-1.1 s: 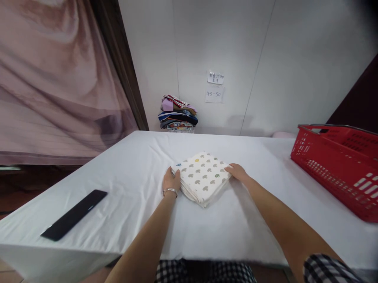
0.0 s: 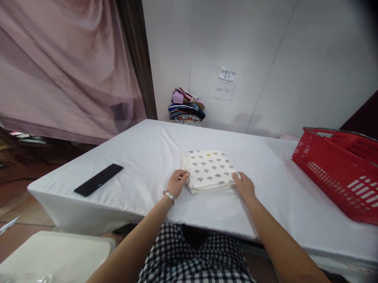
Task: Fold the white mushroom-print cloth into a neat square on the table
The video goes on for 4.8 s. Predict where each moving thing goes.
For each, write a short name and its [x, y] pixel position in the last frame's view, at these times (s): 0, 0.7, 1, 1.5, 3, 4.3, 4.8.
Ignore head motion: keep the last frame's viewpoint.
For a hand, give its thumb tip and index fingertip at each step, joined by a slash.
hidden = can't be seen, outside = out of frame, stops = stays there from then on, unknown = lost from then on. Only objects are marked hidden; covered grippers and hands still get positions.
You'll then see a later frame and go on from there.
white mushroom-print cloth: [209, 170] [210, 169] [209, 169] [210, 167] [218, 164] stops
left hand: [188, 174]/[188, 173] [197, 189]/[197, 181] [197, 196]/[199, 181] [187, 178]/[192, 170] [194, 173]/[197, 165] [194, 171]/[197, 167] [191, 171]/[197, 167]
right hand: [234, 174]/[235, 175] [234, 174]/[235, 174] [234, 174]/[235, 174] [233, 176]/[233, 181] [237, 168]/[238, 164] [220, 175]/[217, 171] [220, 175]/[217, 171]

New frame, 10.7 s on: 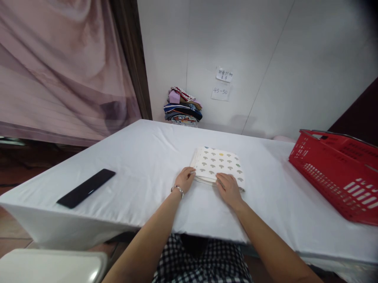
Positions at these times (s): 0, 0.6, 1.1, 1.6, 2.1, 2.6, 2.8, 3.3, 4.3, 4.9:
right hand: [219, 182]/[215, 176] [219, 182]/[215, 176] [219, 182]/[215, 176] [219, 182]/[215, 176] [219, 182]/[215, 176] [219, 182]/[215, 176] [219, 182]/[215, 176] [219, 182]/[215, 176] [210, 186]/[209, 173] [218, 187]/[216, 176]

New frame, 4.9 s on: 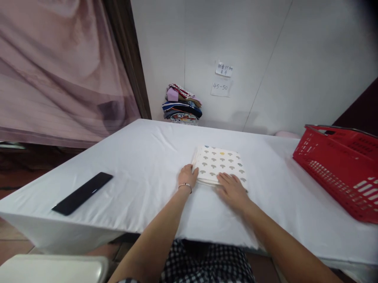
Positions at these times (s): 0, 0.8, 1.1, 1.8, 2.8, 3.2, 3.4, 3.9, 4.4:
right hand: [219, 188]/[217, 176] [209, 166]/[210, 161] [210, 164]/[210, 159] [203, 151]/[198, 149] [202, 152]/[200, 153] [202, 153]/[201, 154] [203, 151]/[200, 153] [201, 151]/[197, 150] [200, 152]/[198, 146]

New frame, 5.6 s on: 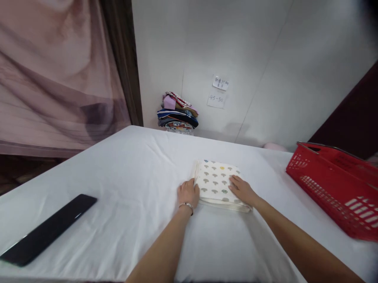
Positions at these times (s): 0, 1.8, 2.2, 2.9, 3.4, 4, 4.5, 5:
white mushroom-print cloth: [220, 185] [228, 188] [214, 180] [200, 173] [203, 173] [199, 174] [199, 174] [200, 171]
left hand: [196, 185]/[195, 180] [209, 186]/[200, 182] [205, 152]/[201, 148] [213, 196]/[218, 190] [214, 195]/[215, 191] [207, 201]/[209, 194] [208, 200]/[209, 199] [215, 188]/[212, 188]
right hand: [229, 187]/[228, 179] [253, 194]/[252, 185] [258, 193]/[254, 186] [256, 193]/[251, 189] [252, 193]/[249, 190] [224, 166]/[224, 167] [223, 170]/[222, 170] [225, 178]/[222, 179]

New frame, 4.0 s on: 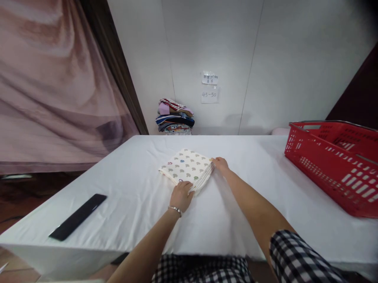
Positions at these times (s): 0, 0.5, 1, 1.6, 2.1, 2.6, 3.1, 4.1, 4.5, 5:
left hand: [192, 191]/[194, 186] [192, 191]/[193, 190] [199, 180]/[198, 180] [200, 176]/[199, 179] [200, 178]/[200, 177] [202, 182]/[201, 181] [203, 183]/[202, 181] [197, 186]/[198, 182] [189, 190]/[186, 183] [183, 186]/[184, 184]
right hand: [212, 159]/[213, 160] [212, 163]/[212, 163] [212, 170]/[211, 171] [209, 169]/[211, 175] [208, 171]/[210, 175] [209, 172]/[212, 174] [212, 167]/[212, 170] [205, 175]/[203, 170] [208, 171]/[206, 167] [207, 172]/[206, 168]

